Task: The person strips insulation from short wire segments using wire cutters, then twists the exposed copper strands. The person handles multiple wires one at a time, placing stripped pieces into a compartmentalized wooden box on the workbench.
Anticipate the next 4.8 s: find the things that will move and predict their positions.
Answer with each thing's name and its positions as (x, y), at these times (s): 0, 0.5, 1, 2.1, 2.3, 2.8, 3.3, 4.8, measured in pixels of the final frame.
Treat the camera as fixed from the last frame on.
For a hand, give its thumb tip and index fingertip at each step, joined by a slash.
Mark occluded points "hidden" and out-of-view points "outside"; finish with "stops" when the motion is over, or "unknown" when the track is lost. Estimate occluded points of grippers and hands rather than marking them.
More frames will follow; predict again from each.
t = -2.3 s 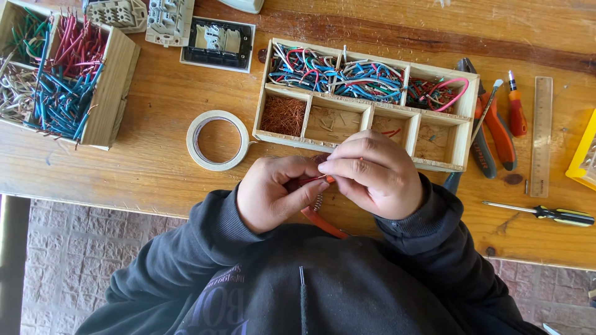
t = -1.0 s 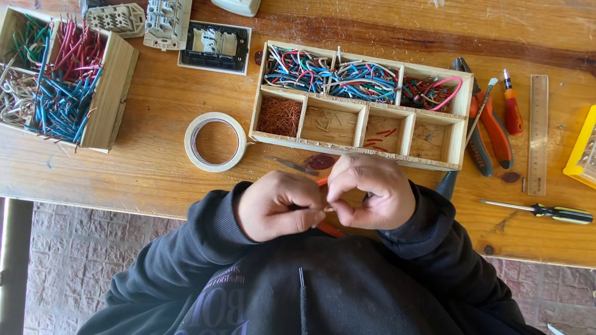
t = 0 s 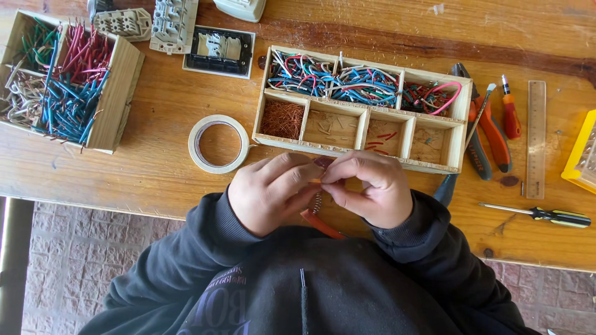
short red wire: (317, 181) (323, 179) (317, 175) (308, 178) (307, 188) (311, 173) (303, 172) (281, 170)
left hand: (320, 184)/(322, 171) (316, 193)/(318, 185) (311, 174)/(311, 168) (304, 181)/(304, 179) (305, 189)/(306, 199) (308, 174)/(306, 169) (301, 173)/(297, 172) (276, 171)/(282, 169)
right hand: (323, 186)/(322, 180) (322, 182)/(323, 176) (322, 173)/(321, 179) (308, 182)/(310, 177) (309, 196)/(304, 193) (315, 171)/(315, 172) (329, 159)/(311, 167) (309, 203)/(314, 165)

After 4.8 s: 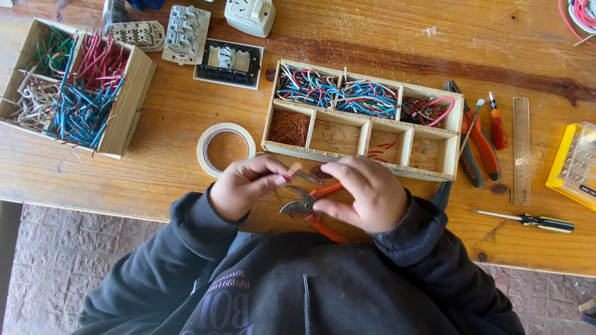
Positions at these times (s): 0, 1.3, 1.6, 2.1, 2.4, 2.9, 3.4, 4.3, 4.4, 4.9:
orange-handled cutting shears: (317, 207) (338, 211) (334, 211) (332, 210) (321, 214) (318, 218) (322, 221) stops
short red wire: (287, 176) (263, 170) (281, 176) (282, 197) (289, 192) (294, 195) (293, 198) stops
left hand: (282, 177)/(289, 175) (258, 173)/(249, 172) (265, 178)/(258, 177) (273, 208)/(269, 200) (287, 204)/(281, 185) (289, 199)/(288, 199) (294, 205)/(298, 225) (293, 200)/(288, 203) stops
right hand: (316, 206)/(321, 170) (373, 235)/(314, 200) (334, 244)/(306, 201) (330, 237)/(314, 202) (320, 231)/(308, 193) (320, 227)/(304, 192) (322, 227)/(308, 194) (318, 223)/(310, 190) (319, 224)/(309, 191) (325, 227)/(310, 194)

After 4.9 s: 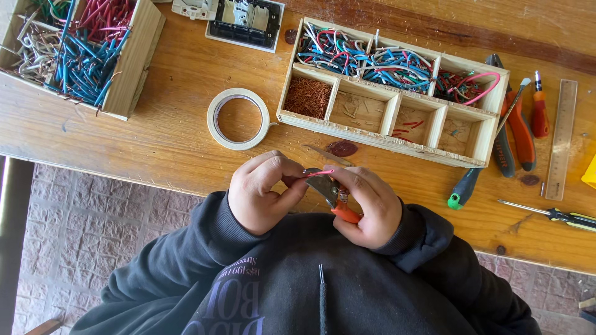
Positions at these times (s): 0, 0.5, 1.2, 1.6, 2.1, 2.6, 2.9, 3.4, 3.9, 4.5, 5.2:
orange-handled cutting shears: (337, 201) (337, 201) (338, 200) (339, 195) (332, 178) (332, 179) (336, 188) (338, 194) (338, 193) (334, 192) (325, 181)
short red wire: (309, 175) (309, 174) (309, 176) (309, 169) (304, 153) (313, 146) (316, 157) (313, 166) (311, 167) (314, 160) (295, 142)
left hand: (308, 177)/(302, 178) (307, 176)/(304, 177) (307, 177)/(305, 178) (307, 178)/(307, 179) (307, 159)/(299, 150) (307, 153)/(301, 153) (304, 163)/(303, 161) (307, 169)/(309, 170) (305, 168)/(310, 175) (301, 165)/(299, 165) (292, 149)/(295, 154)
right hand: (338, 207)/(326, 170) (336, 209)/(325, 171) (338, 208)/(326, 169) (339, 205)/(323, 164) (338, 193)/(329, 155) (337, 192)/(330, 153) (338, 194)/(327, 156) (336, 199)/(326, 163) (335, 196)/(326, 160) (336, 200)/(324, 162) (327, 179)/(329, 155)

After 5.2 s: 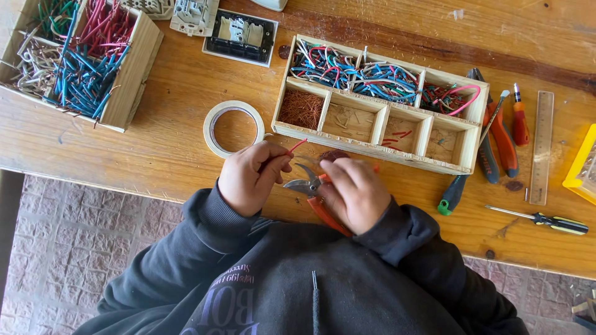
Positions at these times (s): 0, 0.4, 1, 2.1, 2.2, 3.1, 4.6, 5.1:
orange-handled cutting shears: (319, 189) (317, 194) (308, 205) stops
short red wire: (290, 151) (296, 157) (287, 154) (312, 179) (313, 179) (300, 116) (295, 112) (295, 109)
left hand: (287, 157)/(289, 162) (292, 162)/(297, 165) (280, 158)/(288, 160) (307, 180)/(310, 194) (310, 182)/(311, 192) (294, 114)/(295, 110) (296, 113)/(276, 116) (298, 114)/(276, 111)
right hand: (321, 186)/(323, 164) (325, 171)/(331, 178) (305, 173)/(309, 179) (321, 188)/(313, 184) (324, 188)/(317, 183) (312, 112)/(310, 112) (305, 107)/(309, 114) (307, 107)/(305, 112)

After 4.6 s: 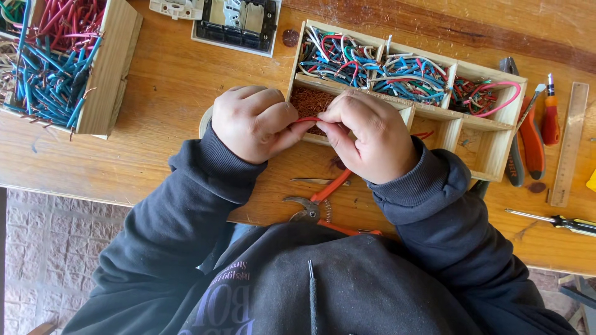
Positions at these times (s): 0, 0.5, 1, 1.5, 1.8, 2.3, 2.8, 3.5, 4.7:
short red wire: (308, 119) (309, 116) (308, 122) (306, 115) (307, 112) (311, 106) (326, 108) (322, 109) (334, 99)
left hand: (309, 120)/(286, 122) (312, 119)/(285, 116) (310, 123)/(283, 126) (315, 114)/(279, 120) (318, 113)/(280, 120) (322, 119)/(293, 105) (321, 103)/(318, 94) (304, 96)/(313, 106) (321, 106)/(317, 101)
right hand: (322, 114)/(326, 123) (325, 116)/(320, 120) (320, 118)/(332, 132) (322, 107)/(328, 127) (326, 103)/(332, 127) (338, 99)/(348, 128) (337, 104)/(355, 128) (331, 102)/(341, 121) (346, 98)/(349, 114)

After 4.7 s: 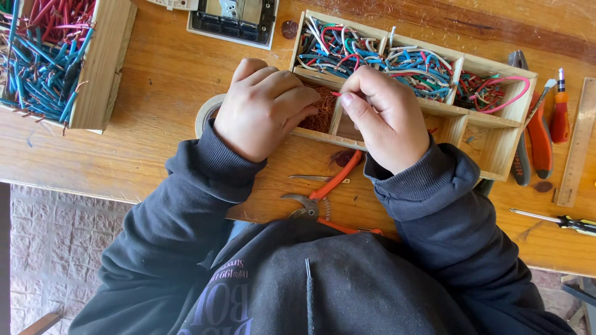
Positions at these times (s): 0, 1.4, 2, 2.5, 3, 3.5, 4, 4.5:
short red wire: (334, 94) (303, 101) (298, 102) (291, 105) (313, 110) stops
metal tweezers: (316, 178) (316, 178) (316, 178) (312, 173) (337, 110) (328, 111) stops
left hand: (321, 101)/(316, 96) (319, 100)/(315, 100) (313, 97)/(314, 98) (311, 99)/(310, 101) (314, 108)/(319, 110) stops
right hand: (346, 94)/(349, 110) (338, 116)/(341, 101) (321, 171)/(327, 182) (320, 176)/(305, 168) (353, 117)/(338, 103) (343, 116)/(334, 102) stops

